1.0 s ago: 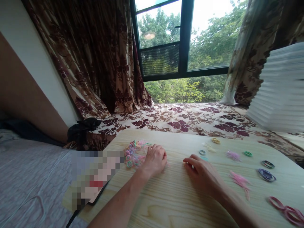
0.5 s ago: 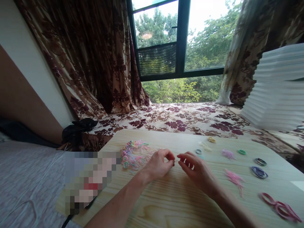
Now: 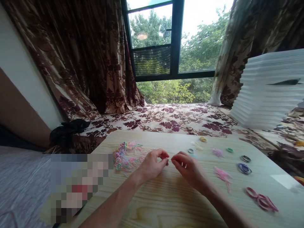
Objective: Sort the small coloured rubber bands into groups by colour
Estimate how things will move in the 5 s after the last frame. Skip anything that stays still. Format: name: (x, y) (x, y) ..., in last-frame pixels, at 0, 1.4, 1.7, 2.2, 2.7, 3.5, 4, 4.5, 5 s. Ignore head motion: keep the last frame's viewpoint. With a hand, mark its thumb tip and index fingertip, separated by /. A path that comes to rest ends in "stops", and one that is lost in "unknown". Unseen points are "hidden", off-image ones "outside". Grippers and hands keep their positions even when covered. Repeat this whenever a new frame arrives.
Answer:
small purple rubber band: (170, 160) (223, 153) hidden hidden hidden hidden hidden hidden hidden
small pale yellow rubber band: hidden hidden hidden hidden (164, 161) (174, 157) (175, 158) (188, 147) (201, 146)
left hand: (167, 160)/(170, 158) (155, 152)/(157, 153) (151, 154)/(155, 156) (156, 162)/(158, 162) (163, 159)/(164, 161) (172, 154)/(173, 156) (171, 155)/(173, 153) stops
right hand: (173, 160)/(172, 165) (225, 152)/(223, 157) (197, 148)/(194, 150) (174, 164)/(172, 169) (171, 164)/(168, 166) (175, 159)/(175, 160) (176, 157)/(175, 160) (190, 148)/(188, 150) (204, 147)/(202, 149)

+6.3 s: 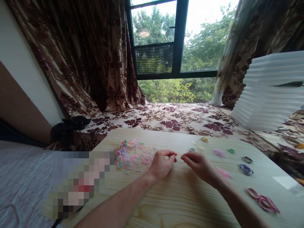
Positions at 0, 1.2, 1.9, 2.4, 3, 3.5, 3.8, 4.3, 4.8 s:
small pink rubber band: (177, 155) (221, 169) hidden hidden hidden hidden hidden hidden hidden
small pink rubber band: hidden hidden (176, 153) (177, 155) (177, 158) (179, 158) (181, 160) (180, 163) (227, 153)
left hand: (175, 155)/(179, 157) (172, 154)/(176, 155) (176, 154)/(177, 152) (177, 156)/(179, 154) (177, 154)/(179, 153) (177, 157)/(178, 159) (177, 161)/(179, 162) (178, 162)/(180, 163) (179, 169)/(182, 166)
right hand: (181, 156)/(180, 162) (224, 166)/(223, 173) (185, 154)/(183, 156) (177, 158)/(176, 159) (178, 159)/(177, 163) (181, 158)/(181, 164) (184, 158)/(182, 166) (182, 162)/(183, 170) (226, 151)/(226, 156)

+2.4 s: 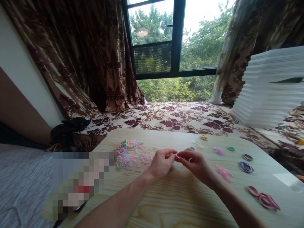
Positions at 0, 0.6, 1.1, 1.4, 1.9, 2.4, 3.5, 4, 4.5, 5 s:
small pink rubber band: (176, 155) (176, 157) (179, 157) (180, 159) (180, 162) (227, 151) (228, 168) (225, 172) hidden hidden
left hand: (176, 155)/(178, 153) (176, 154)/(178, 152) (176, 156)/(178, 158) (176, 160)/(178, 161) (177, 161)/(179, 162) (179, 168)/(182, 165) (177, 168)/(182, 165) (177, 168)/(182, 166) (161, 148)/(162, 151) (158, 154)/(159, 155)
right hand: (177, 157)/(176, 158) (178, 158)/(176, 162) (180, 157)/(181, 163) (183, 157)/(182, 165) (181, 161)/(182, 169) (225, 149)/(226, 154) (229, 166)/(228, 173) (235, 167)/(228, 171) (219, 158)/(215, 157) (172, 157)/(171, 162)

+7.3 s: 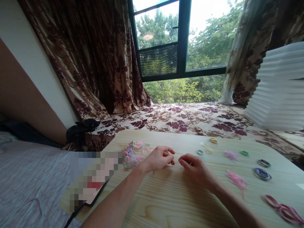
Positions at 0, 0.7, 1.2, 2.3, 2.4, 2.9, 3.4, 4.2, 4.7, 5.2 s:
small pink rubber band: (178, 161) (178, 164) (178, 166) (240, 174) (240, 174) (238, 179) hidden hidden hidden hidden
left hand: (175, 158)/(176, 156) (172, 165)/(172, 169) (170, 164)/(170, 169) (167, 156)/(167, 162) (167, 156)/(167, 162) (165, 153)/(165, 158) (165, 157)/(164, 159) (164, 152)/(165, 154) (168, 153)/(169, 154) (171, 159)/(167, 161)
right hand: (180, 159)/(178, 164) (179, 162)/(178, 169) (178, 164)/(179, 171) (244, 171)/(245, 178) (243, 171)/(246, 178) (237, 166)/(248, 177) (195, 167)/(204, 176) (187, 167)/(195, 177) stops

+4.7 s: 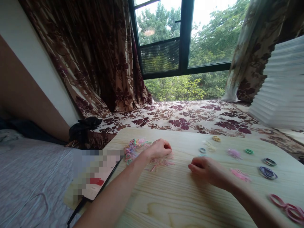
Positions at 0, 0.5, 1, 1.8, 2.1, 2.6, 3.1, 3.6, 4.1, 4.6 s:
small purple rubber band: hidden (171, 158) (182, 159) (185, 160) (185, 161) (184, 161) (183, 159) (184, 159) stops
left hand: (170, 151)/(171, 152) (172, 157)/(169, 159) (180, 159)/(179, 160) (177, 156)/(177, 159) (177, 157)/(177, 159) (178, 158)/(181, 162) (181, 159)/(181, 164) (182, 159)/(183, 161) (182, 159)/(184, 160) (182, 154)/(182, 158)
right hand: (189, 165)/(196, 174) (190, 164)/(196, 174) (187, 161)/(184, 162) (185, 159)/(186, 167) (185, 159)/(188, 168) (185, 161)/(189, 171) (186, 160)/(184, 164) (185, 160)/(184, 165) (185, 158)/(186, 164) (186, 158)/(185, 162)

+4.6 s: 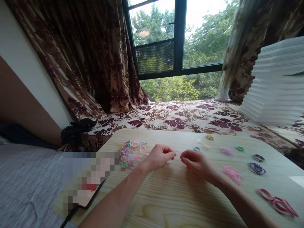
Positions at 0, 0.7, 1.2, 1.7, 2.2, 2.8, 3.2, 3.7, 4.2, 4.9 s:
small purple rubber band: (180, 157) (179, 156) (180, 157) (199, 147) (217, 148) (231, 152) hidden hidden hidden hidden
left hand: (177, 153)/(177, 157) (177, 156)/(178, 159) (178, 155)/(178, 159) (176, 153)/(176, 158) (175, 156)/(175, 163) (175, 157)/(175, 163) (176, 154)/(176, 158) (176, 155)/(177, 161) (179, 154)/(177, 164) (177, 159)/(178, 164)
right hand: (180, 157)/(180, 161) (180, 157)/(180, 161) (180, 157)/(180, 161) (198, 147)/(198, 150) (218, 147)/(217, 150) (234, 150)/(231, 154) (212, 142)/(208, 143) (180, 158)/(179, 162) (182, 161)/(184, 169) (181, 161)/(181, 163)

